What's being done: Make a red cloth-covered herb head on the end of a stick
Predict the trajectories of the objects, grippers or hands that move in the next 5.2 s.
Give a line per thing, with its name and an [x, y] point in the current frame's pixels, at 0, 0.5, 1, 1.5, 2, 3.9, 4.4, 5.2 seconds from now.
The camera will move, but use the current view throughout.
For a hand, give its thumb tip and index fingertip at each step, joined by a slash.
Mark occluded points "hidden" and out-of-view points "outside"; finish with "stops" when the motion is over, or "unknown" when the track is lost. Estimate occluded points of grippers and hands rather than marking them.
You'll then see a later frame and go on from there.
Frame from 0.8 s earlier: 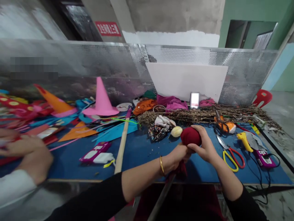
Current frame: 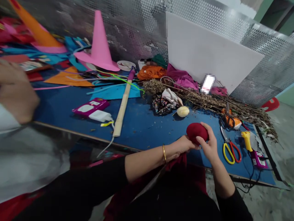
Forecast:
left hand: [203, 148]/[198, 144] [197, 132]/[195, 145] [196, 129]/[197, 145] [197, 130]/[198, 145] [196, 130]/[196, 146] stops
right hand: [198, 136]/[201, 124] [201, 138]/[204, 125] [202, 144]/[197, 144] [199, 142]/[196, 141] [200, 146]/[197, 147] [203, 143]/[197, 137] [204, 142]/[199, 138] [203, 141]/[200, 129]

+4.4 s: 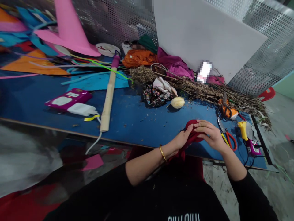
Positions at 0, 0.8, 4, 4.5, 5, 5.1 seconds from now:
stick with red cloth-covered head: [187, 139] [189, 139] [170, 133] [160, 131] [145, 125] [147, 124]
right hand: [201, 134]/[195, 130] [199, 133]/[196, 121] [160, 124]/[171, 112] [146, 121]/[155, 129] unknown

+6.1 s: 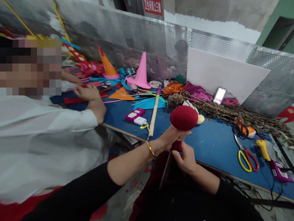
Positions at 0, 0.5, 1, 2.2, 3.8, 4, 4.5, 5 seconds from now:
stick with red cloth-covered head: [179, 134] [174, 147] [168, 164] [171, 146] [183, 135] [193, 128] [201, 128] [185, 117]
pale yellow ball of string: [200, 119] [200, 119] [200, 119] [198, 119] [217, 123] [219, 124] [215, 127] [213, 128]
right hand: [174, 150]/[174, 147] [200, 149]/[195, 150] [207, 151]/[199, 146] [202, 118]/[200, 116] [221, 117]/[220, 119] [204, 144]/[201, 146] [212, 133]/[212, 121] [210, 132]/[214, 127]

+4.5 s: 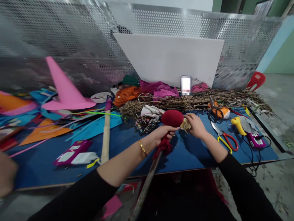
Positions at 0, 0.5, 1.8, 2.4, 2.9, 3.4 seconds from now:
stick with red cloth-covered head: [167, 133] [128, 136] [95, 146] [88, 155] [96, 156] [103, 158]
pale yellow ball of string: [186, 124] [186, 125] [199, 120] [200, 120] stops
left hand: [180, 129]/[175, 130] [147, 128]/[138, 129] [125, 137]/[104, 141] [117, 145]/[94, 151] unknown
right hand: [186, 130]/[183, 118] [185, 130]/[188, 123] [200, 127]/[195, 116] [202, 124]/[201, 114] [227, 144]/[226, 134] [219, 145]/[217, 138]

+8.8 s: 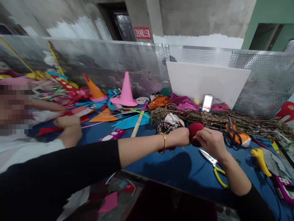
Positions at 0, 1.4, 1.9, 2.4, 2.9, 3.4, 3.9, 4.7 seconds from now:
stick with red cloth-covered head: [188, 136] hidden [191, 135] [184, 149] [185, 146] [202, 121] [183, 164] [174, 185]
cut length of pale string: hidden [194, 145] [200, 149] [200, 160] [198, 142] [200, 139] [191, 175] [177, 199]
right hand: [195, 135]/[197, 139] [196, 136]/[195, 145] [202, 133]/[207, 145] [201, 129]/[206, 137] [206, 125]/[212, 132] [222, 119]/[226, 127] [209, 159]/[210, 173] [182, 198]/outside

